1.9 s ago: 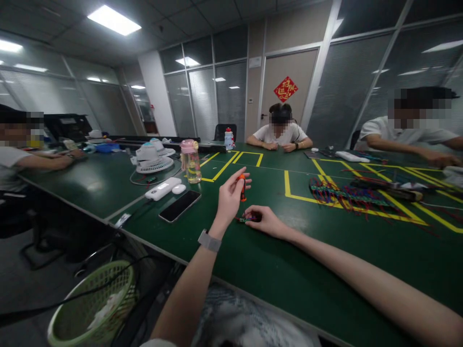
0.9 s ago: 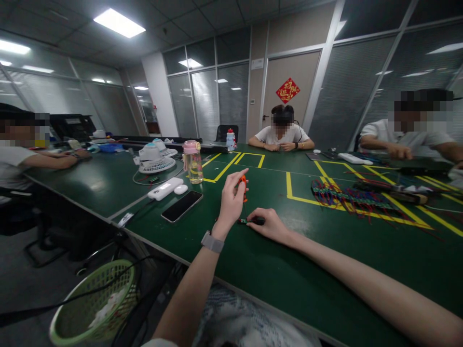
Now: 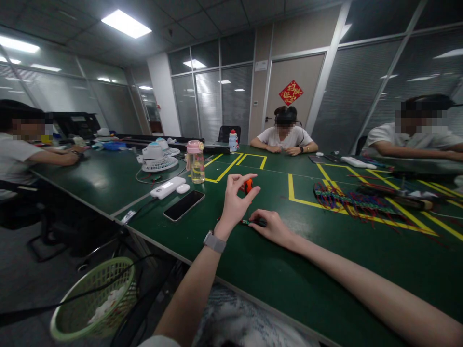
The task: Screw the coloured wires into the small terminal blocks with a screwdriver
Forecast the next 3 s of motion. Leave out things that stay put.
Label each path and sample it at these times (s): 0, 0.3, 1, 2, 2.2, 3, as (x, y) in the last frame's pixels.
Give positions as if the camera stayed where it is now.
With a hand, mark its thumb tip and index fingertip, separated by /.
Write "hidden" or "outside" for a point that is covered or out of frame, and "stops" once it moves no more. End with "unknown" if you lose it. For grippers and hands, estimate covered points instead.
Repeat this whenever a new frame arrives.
orange-handled screwdriver: (248, 194) (247, 196) (249, 195) (246, 195) (246, 195) (235, 209)
left hand: (256, 187)/(256, 177) (252, 184)/(251, 172) (249, 182)/(252, 169) (250, 183)/(249, 173) (249, 183)/(248, 173) (246, 223)/(246, 212)

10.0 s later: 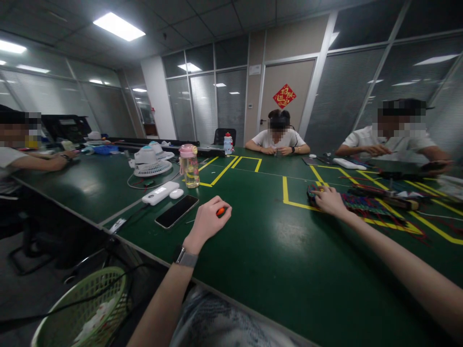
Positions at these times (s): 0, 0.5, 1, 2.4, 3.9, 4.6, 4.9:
orange-handled screwdriver: (219, 213) (219, 212) (219, 212) (249, 207) (248, 211) (247, 211) (251, 209)
small terminal block with coloured wires: (312, 194) (310, 195) (300, 194) (248, 240) (245, 240) stops
left hand: (230, 208)/(231, 211) (230, 208)/(230, 211) (230, 208)/(231, 211) (246, 191)/(251, 199) (256, 198)/(258, 193) (254, 196)/(256, 191) (259, 197)/(264, 189)
right hand: (317, 195)/(312, 193) (314, 197)/(308, 196) (298, 196)/(299, 199) (252, 247)/(250, 242) (249, 245)/(248, 243) stops

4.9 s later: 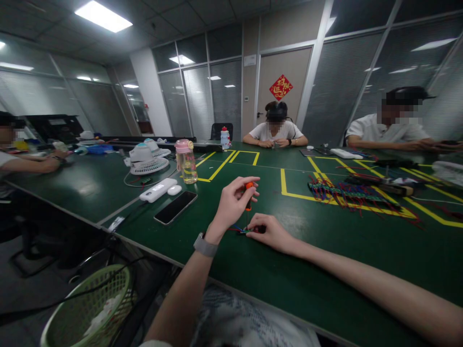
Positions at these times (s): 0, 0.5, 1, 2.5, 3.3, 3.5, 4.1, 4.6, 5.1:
orange-handled screwdriver: (249, 201) (249, 187) (240, 192) stops
small terminal block with coloured wires: (244, 230) (239, 217) stops
left hand: (257, 189)/(261, 181) (258, 181)/(260, 180) (241, 176)/(248, 170) stops
right hand: (247, 234)/(246, 232) (242, 222)/(239, 221) stops

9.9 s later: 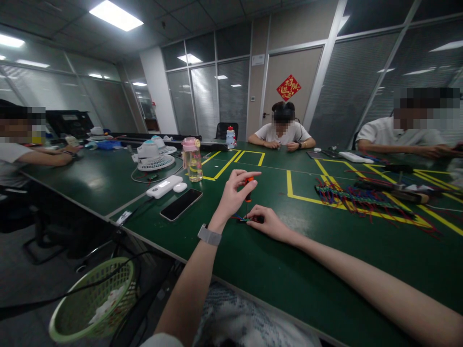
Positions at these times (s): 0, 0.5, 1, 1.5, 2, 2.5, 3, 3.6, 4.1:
left hand: (255, 181)/(260, 174) (251, 178)/(258, 171) (258, 185)/(257, 180) (257, 189)/(260, 178) (261, 194)/(264, 183) (257, 183)/(261, 179) (251, 175)/(260, 171) (249, 179)/(252, 171) (252, 182)/(254, 175)

